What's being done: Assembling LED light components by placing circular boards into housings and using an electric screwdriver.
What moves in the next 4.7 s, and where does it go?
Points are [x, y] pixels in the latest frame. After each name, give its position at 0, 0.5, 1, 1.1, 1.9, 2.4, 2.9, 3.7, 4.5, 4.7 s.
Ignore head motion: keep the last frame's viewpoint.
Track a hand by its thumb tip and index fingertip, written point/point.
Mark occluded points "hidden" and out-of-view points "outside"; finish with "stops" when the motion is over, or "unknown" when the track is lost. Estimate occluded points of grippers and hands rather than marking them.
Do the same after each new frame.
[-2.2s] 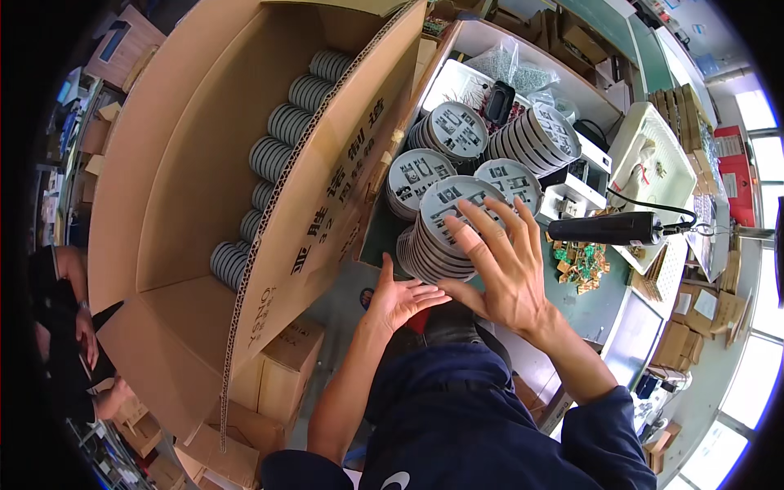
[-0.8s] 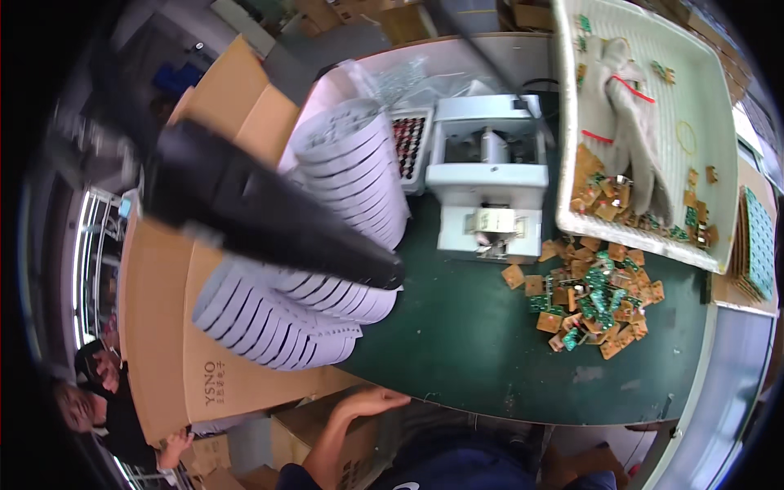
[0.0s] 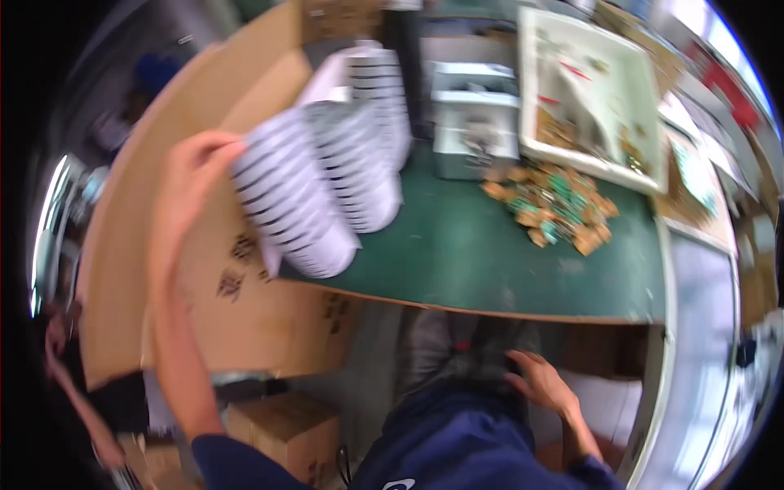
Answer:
round grey plastic housing: [265, 132] [374, 183] [474, 236] [474, 235] [470, 225] [470, 225] [470, 225] [470, 225] [467, 243] [464, 245]
small green and tan circuit board: hidden hidden [547, 227] [550, 230] [554, 217] [516, 252] [505, 258] [504, 267] [469, 218] [468, 219]
right hand: [508, 379]/[512, 353] [556, 245]/[558, 224] [550, 241]/[553, 219] [553, 242]/[555, 222] [564, 229]/[566, 215] [520, 261]/[516, 239] [507, 271]/[501, 248] [503, 281]/[494, 257] [478, 228]/[475, 207] [477, 229]/[475, 208]

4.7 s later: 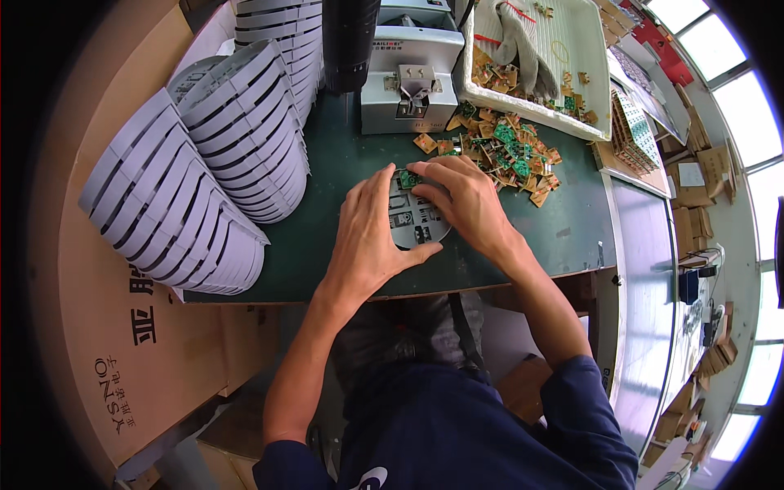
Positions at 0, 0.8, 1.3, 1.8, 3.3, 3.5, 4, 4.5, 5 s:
round grey plastic housing: [412, 216] [409, 213] [414, 210] [414, 211] [416, 211] [416, 212] [414, 211] [397, 238] [437, 261]
black electric screwdriver: [350, 33] [350, 33] [350, 33] outside [481, 48] [450, 52] [440, 40] outside outside
small green and tan circuit board: [407, 179] [408, 180] [409, 182] [410, 184] [412, 184] [413, 185] [410, 184] [393, 189] [441, 217]
left hand: [430, 246]/[389, 165] [427, 250]/[397, 182] [432, 248]/[396, 180] [430, 252]/[395, 184] [433, 250]/[398, 182] [431, 250]/[399, 182] [428, 247]/[397, 178] [418, 288]/[370, 183] [438, 325]/[421, 210]
right hand: [419, 191]/[415, 165] [444, 210]/[418, 182] [431, 171]/[426, 132] outside [415, 68]/[414, 47] [385, 81]/[392, 85] [373, 65]/[388, 62] [328, 17]/[365, 0] [488, 193]/[387, 214]

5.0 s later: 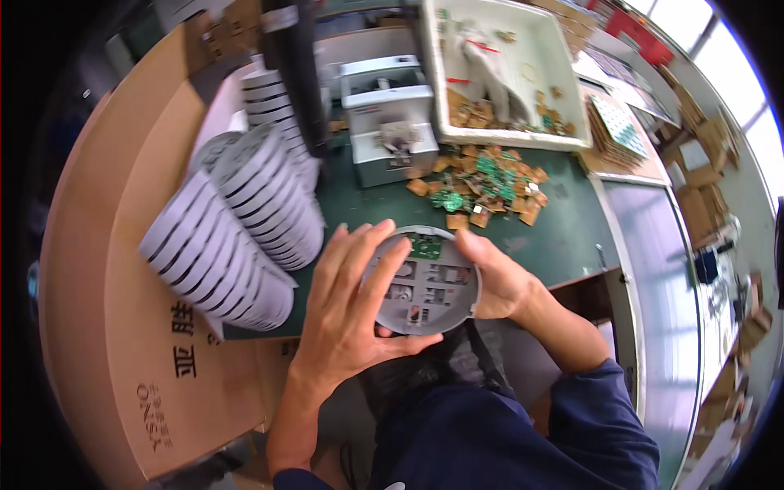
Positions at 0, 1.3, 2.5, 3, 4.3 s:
round grey plastic housing: [423, 281] [582, 234] stops
round grey plastic housing: [173, 208] [148, 244] [414, 248] [414, 248] [424, 258]
small green and tan circuit board: hidden [491, 199] [444, 256] [441, 266] [412, 235]
left hand: [436, 336]/[402, 243] [207, 358]/[208, 356] [420, 269]/[417, 257] [422, 280]/[419, 267] [449, 285]/[404, 236]
right hand: [458, 221]/[389, 250] [500, 209]/[506, 205] [442, 270]/[423, 248] [440, 277]/[422, 257] [433, 219]/[423, 188]

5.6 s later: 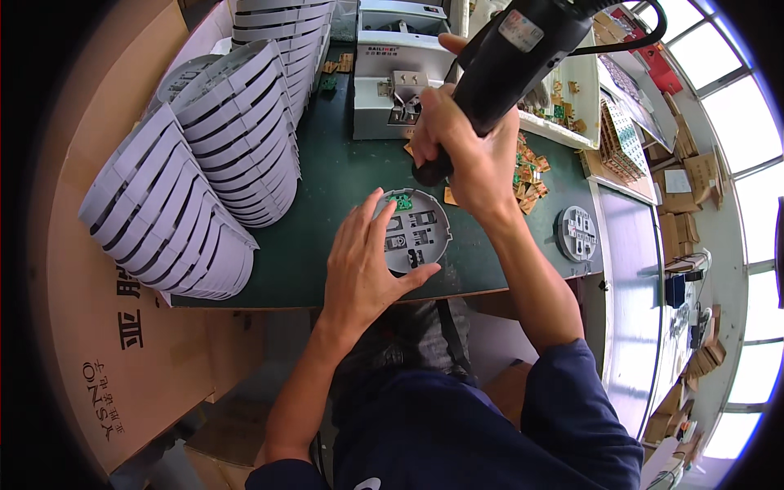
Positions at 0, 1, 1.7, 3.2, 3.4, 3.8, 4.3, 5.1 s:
round grey plastic housing: [410, 230] [411, 231] [408, 256] [578, 231] stops
round grey plastic housing: [124, 159] [124, 159] [124, 159] hidden [78, 186] [391, 228] [392, 221] [392, 221]
black electric screwdriver: [505, 64] [451, 67] [438, 30] [342, 28] stops
small green and tan circuit board: hidden hidden hidden hidden hidden [478, 181] [446, 222] [434, 234]
left hand: [434, 266]/[389, 202] [435, 266]/[391, 202] [431, 302]/[381, 209] unknown
right hand: [419, 94]/[435, 45] [371, 124]/[390, 97] [410, 93]/[417, 51] [554, 219]/[583, 173] [477, 220]/[488, 187] [470, 200]/[481, 185] [461, 213]/[446, 212] [437, 248]/[425, 219]

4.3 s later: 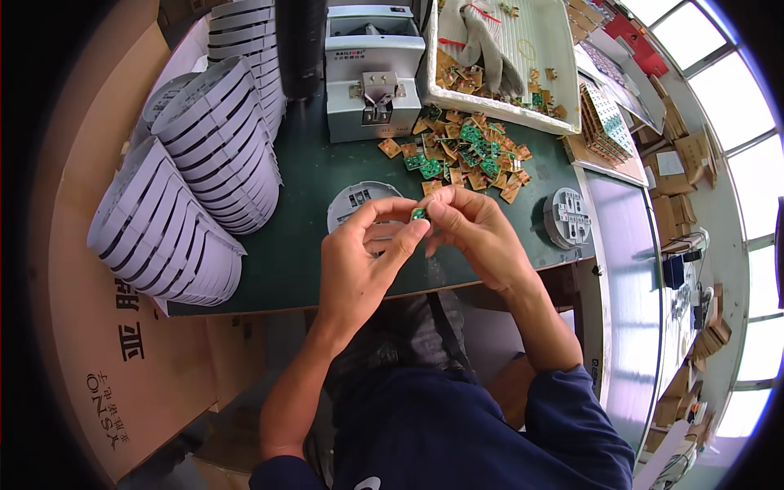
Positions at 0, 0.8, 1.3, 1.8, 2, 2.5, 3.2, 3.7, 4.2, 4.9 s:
round grey plastic housing: [365, 214] [365, 214] [365, 214] [365, 214] [365, 214] [366, 227] [367, 227] [367, 227] [367, 229] [361, 232]
small green and tan circuit board: [420, 216] [410, 228] [417, 234] [408, 235] [411, 207] [361, 194] [360, 200] [365, 199] [368, 192] [376, 220]
left hand: [421, 224]/[411, 209] [396, 241]/[395, 226] [396, 246]/[392, 236] [392, 247]/[388, 231] [386, 250]/[371, 212] [394, 260]/[338, 189] [393, 261]/[347, 198] [393, 266]/[331, 177] [394, 268]/[330, 176] [368, 232]/[361, 222]
right hand: [434, 205]/[421, 205] [416, 242]/[401, 214] [414, 246]/[397, 220] [409, 247]/[391, 225] [414, 224]/[403, 200] [374, 203]/[364, 181] [402, 221]/[371, 196] [396, 205]/[365, 197] [392, 202]/[366, 195] [387, 233]/[366, 200]

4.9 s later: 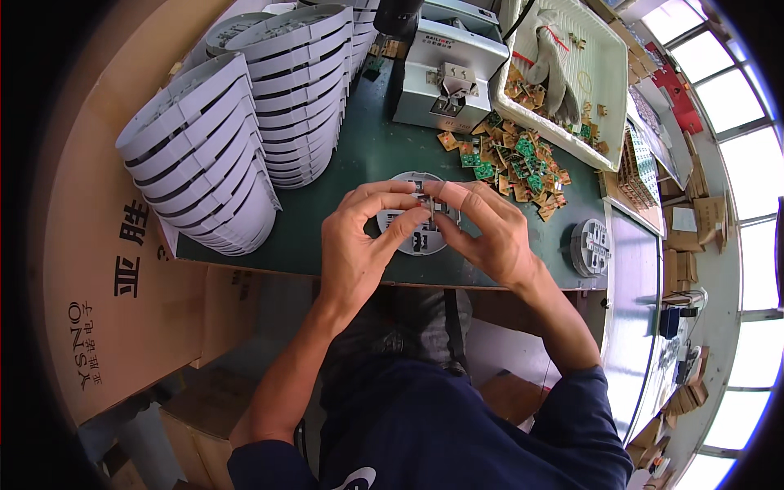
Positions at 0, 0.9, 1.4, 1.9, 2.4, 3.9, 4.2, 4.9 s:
small green and tan circuit board: [431, 206] [440, 213] [452, 220] [432, 180] [420, 184] stops
left hand: [422, 215]/[415, 204] [422, 228]/[418, 213] [423, 237]/[425, 221] [438, 249]/[397, 172] [438, 249]/[396, 176] [436, 251]/[398, 175] [440, 249]/[394, 167] [439, 251]/[398, 176]
right hand: [436, 221]/[430, 183] [433, 227]/[435, 188] [449, 241]/[444, 199] [441, 194]/[438, 163] [433, 198]/[423, 173] [449, 198]/[415, 182] [447, 193]/[414, 183] [447, 194]/[421, 182]

